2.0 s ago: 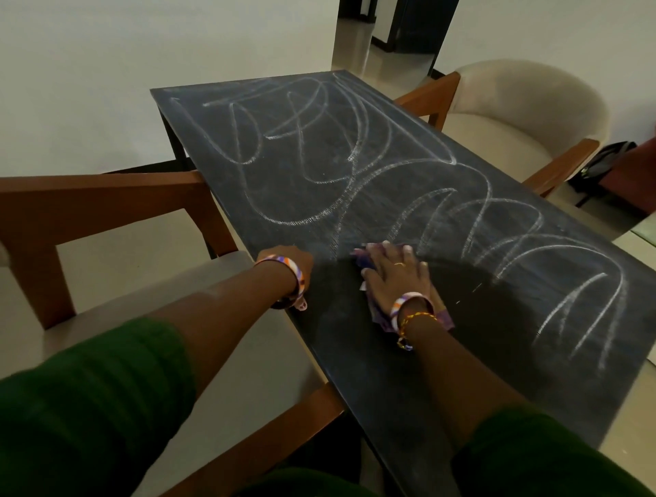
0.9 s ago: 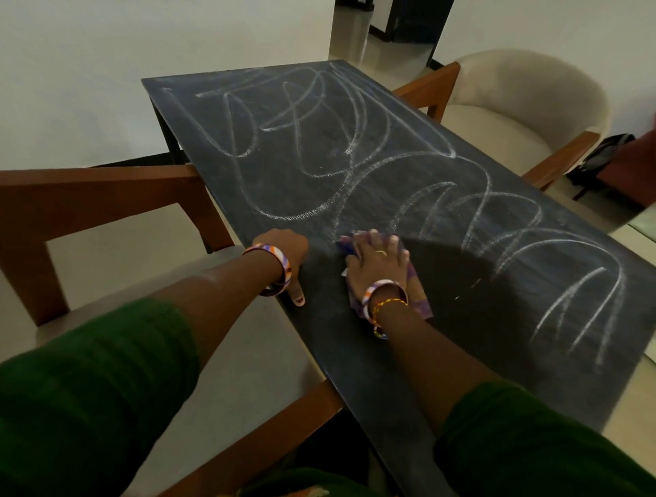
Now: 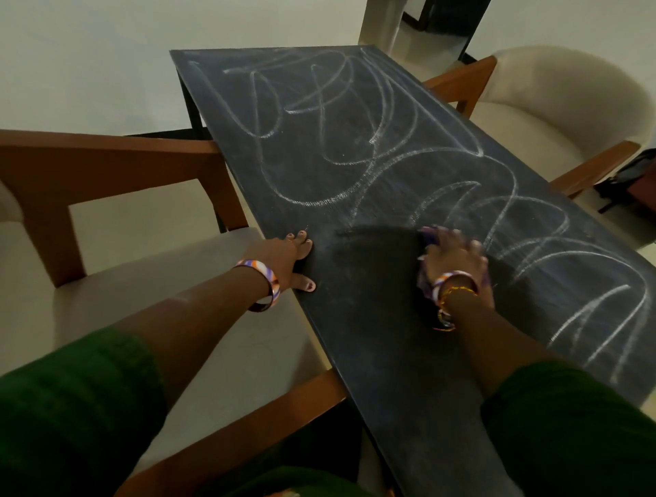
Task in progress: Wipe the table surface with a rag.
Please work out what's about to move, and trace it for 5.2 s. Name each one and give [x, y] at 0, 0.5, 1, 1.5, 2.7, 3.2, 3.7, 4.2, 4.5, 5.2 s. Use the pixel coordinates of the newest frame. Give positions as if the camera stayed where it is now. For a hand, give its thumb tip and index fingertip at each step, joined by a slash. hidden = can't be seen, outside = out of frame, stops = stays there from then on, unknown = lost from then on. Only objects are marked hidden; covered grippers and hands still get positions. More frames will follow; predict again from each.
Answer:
purple patterned rag: [454, 271] [412, 261] [384, 253] [367, 247] [360, 236] [360, 222] [330, 224] [315, 226] [316, 207] [293, 229]
left hand: [315, 281]/[315, 230] [317, 280]/[309, 239] [315, 273]/[304, 244] [319, 272]/[311, 234] [299, 271]/[278, 222] [302, 269]/[288, 268] [295, 270]/[286, 267] [280, 268]/[289, 267] [279, 275]/[287, 269] [258, 269]/[267, 266]
right hand: [437, 247]/[444, 230] [383, 234]/[379, 217] [365, 234]/[361, 214] [340, 226]/[337, 207] [327, 221]/[322, 198] [328, 213]/[322, 191] [301, 215]/[292, 194] [290, 227]/[278, 206] [287, 195]/[282, 178] [260, 233]/[250, 201]

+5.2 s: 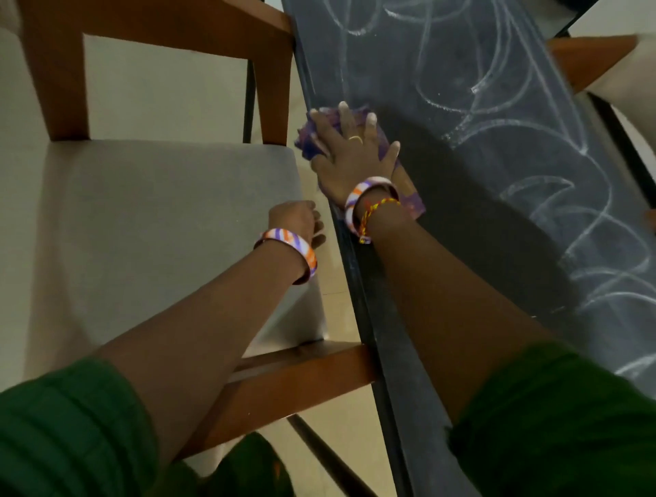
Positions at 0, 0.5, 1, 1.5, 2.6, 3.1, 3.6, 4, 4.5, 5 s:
purple patterned rag: [361, 166] [452, 494] outside outside [620, 353] [582, 298] [581, 297] [622, 378] [628, 392] outside
left hand: [304, 200]/[312, 200] [391, 348]/[374, 306] [475, 481]/[472, 413] [553, 355]/[544, 310] [525, 321]/[516, 286] [525, 321]/[522, 285] [523, 320]/[521, 284] [525, 321]/[524, 283] [523, 323]/[521, 287] [610, 348]/[587, 313]
right hand: [321, 156]/[320, 111] [389, 449]/[406, 392] outside/[505, 476] outside [581, 334]/[580, 296] [563, 276]/[563, 243] [559, 272]/[554, 238] [588, 350]/[581, 306] [604, 369]/[599, 324] outside

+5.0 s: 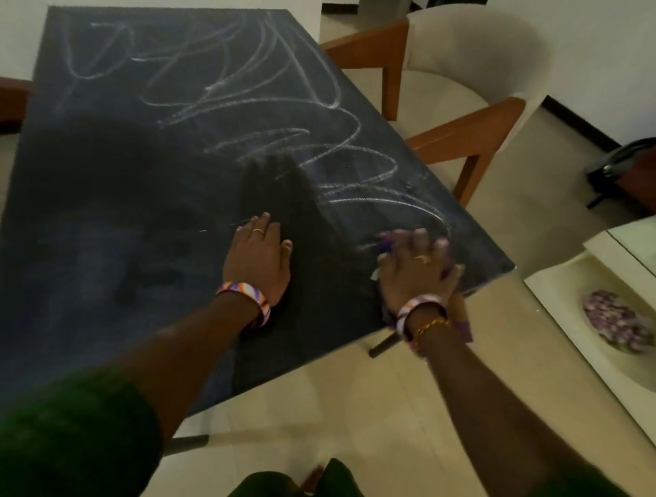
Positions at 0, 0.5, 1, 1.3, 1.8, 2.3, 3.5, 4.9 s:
purple patterned rag: [422, 287] [460, 271] [468, 254] [367, 293] [364, 295] [390, 279] [441, 189] [464, 213]
left hand: [282, 240]/[271, 219] [276, 237]/[265, 216] [277, 237]/[266, 214] [276, 237]/[265, 214] [276, 239]/[265, 215] [275, 239]/[264, 215] [322, 269]/[269, 273] [370, 301]/[358, 331]
right hand: [377, 259]/[387, 233] [436, 238]/[448, 220] [436, 229]/[441, 212] [324, 271]/[318, 239] [326, 272]/[322, 240] [348, 261]/[345, 229] [421, 182]/[411, 164] [444, 227]/[418, 216]

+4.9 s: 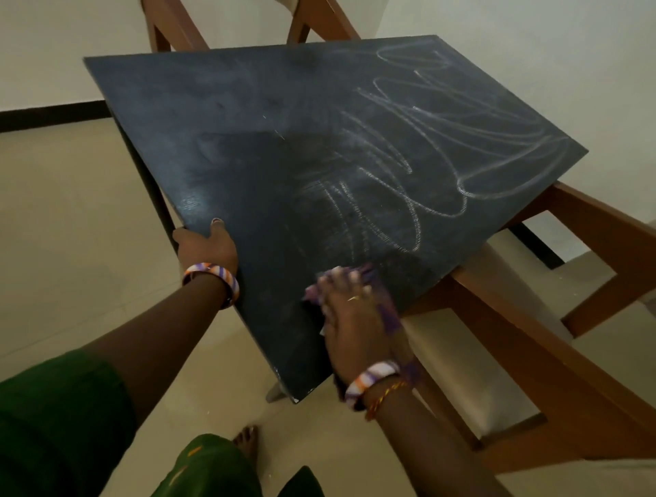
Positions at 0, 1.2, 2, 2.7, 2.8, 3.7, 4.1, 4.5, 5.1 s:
purple patterned rag: [364, 328] [345, 256] [444, 228] [439, 262] [426, 280] [473, 226] [420, 244] [410, 236] [425, 225]
left hand: [212, 216]/[193, 227] [201, 215]/[191, 231] [338, 244]/[320, 218] [332, 244]/[313, 228] stops
right hand: [330, 300]/[327, 259] [315, 248]/[281, 223] [428, 219]/[407, 202] [405, 264]/[379, 246] [399, 280]/[368, 265] [446, 210]/[455, 187] [402, 228]/[390, 202] [384, 233]/[360, 214] [390, 218]/[374, 201]

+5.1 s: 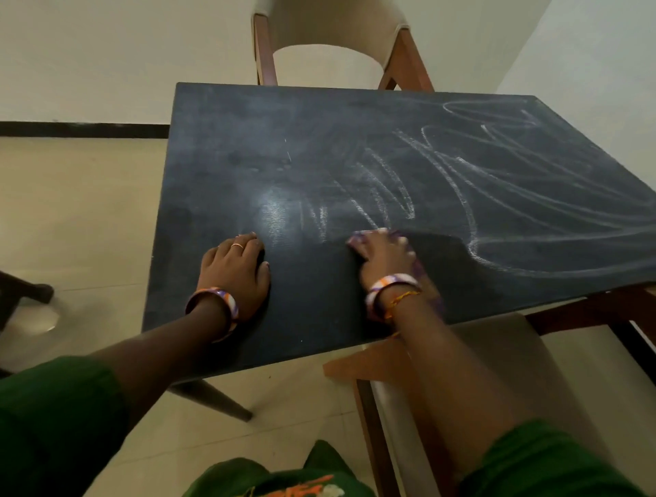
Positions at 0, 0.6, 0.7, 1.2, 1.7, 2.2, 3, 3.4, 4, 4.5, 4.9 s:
purple patterned rag: [398, 277] [412, 283] [339, 283] [424, 278] [446, 265] [407, 256] [436, 251] [380, 236] [396, 226] [362, 216] [357, 216]
left hand: [266, 261]/[260, 243] [267, 259]/[261, 242] [266, 260]/[261, 241] [267, 259]/[262, 240] [267, 260]/[262, 241] [266, 261]/[260, 242] [267, 261]/[261, 241] [268, 247]/[261, 238] [271, 200]/[265, 186] [272, 197]/[266, 180] [273, 198]/[267, 180]
right hand: [355, 256]/[349, 236] [359, 256]/[380, 230] [297, 268]/[306, 235] [380, 251]/[397, 232] [423, 241]/[440, 229] [386, 231]/[397, 215] [398, 228]/[413, 214] [360, 212]/[368, 195] [377, 202]/[384, 187] [335, 204]/[334, 181] [334, 203]/[332, 181]

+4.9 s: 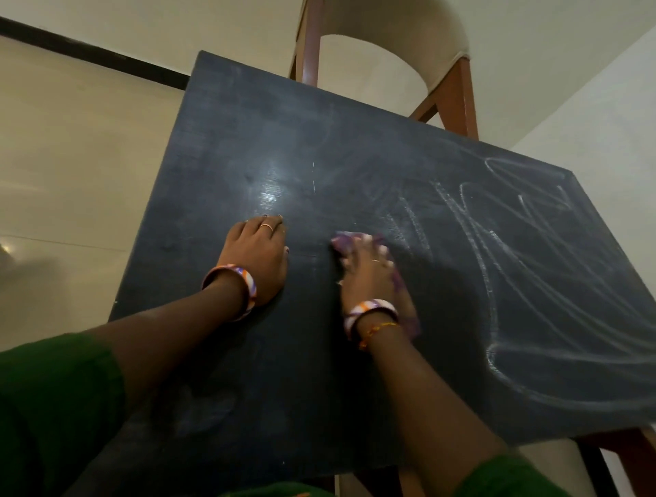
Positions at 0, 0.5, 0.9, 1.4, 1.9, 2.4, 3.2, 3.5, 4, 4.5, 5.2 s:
purple patterned rag: [377, 286] [438, 303] [417, 291] [400, 272] [367, 259] [367, 240] [418, 239] [400, 210] [227, 256] [265, 344] [375, 471]
left hand: [288, 245]/[284, 216] [287, 244]/[286, 216] [284, 243]/[286, 213] [299, 244]/[298, 219] [299, 202]/[297, 189] [301, 201]/[298, 186] [300, 204]/[298, 185] [219, 192]/[211, 169] [112, 264]/[132, 272] [58, 435]/[93, 425] outside
right hand: [355, 263]/[359, 234] [406, 278]/[419, 256] [403, 276]/[404, 250] [378, 255]/[375, 227] [356, 236]/[353, 207] [343, 223]/[341, 192] [391, 214]/[406, 197] [361, 183]/[390, 172] [169, 262]/[176, 215] [181, 349]/[199, 294] [376, 482]/[355, 403]

